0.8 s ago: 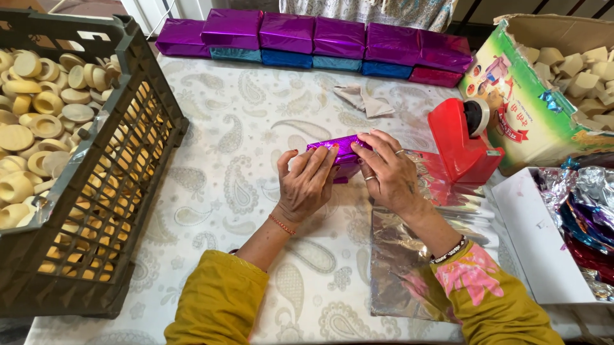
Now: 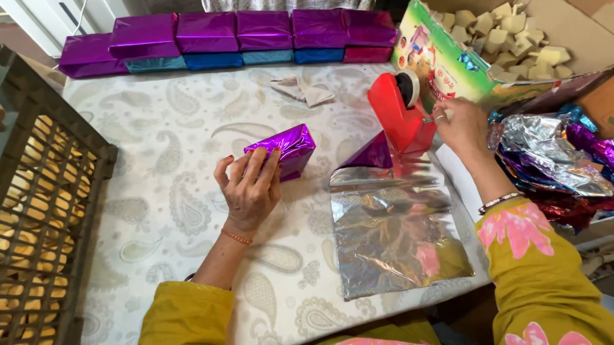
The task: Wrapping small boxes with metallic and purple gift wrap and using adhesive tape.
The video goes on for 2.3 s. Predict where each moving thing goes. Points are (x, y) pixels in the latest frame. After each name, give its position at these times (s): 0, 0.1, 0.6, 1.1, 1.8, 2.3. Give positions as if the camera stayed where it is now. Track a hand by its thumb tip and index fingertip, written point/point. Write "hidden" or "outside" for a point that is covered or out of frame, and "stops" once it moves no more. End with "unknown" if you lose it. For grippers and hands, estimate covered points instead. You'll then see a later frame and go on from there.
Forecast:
right hand: (436, 110)/(436, 106) (434, 113)/(434, 112) (426, 112)/(428, 115) (432, 113)/(430, 111) (435, 128)/(438, 118) (445, 122)/(432, 131)

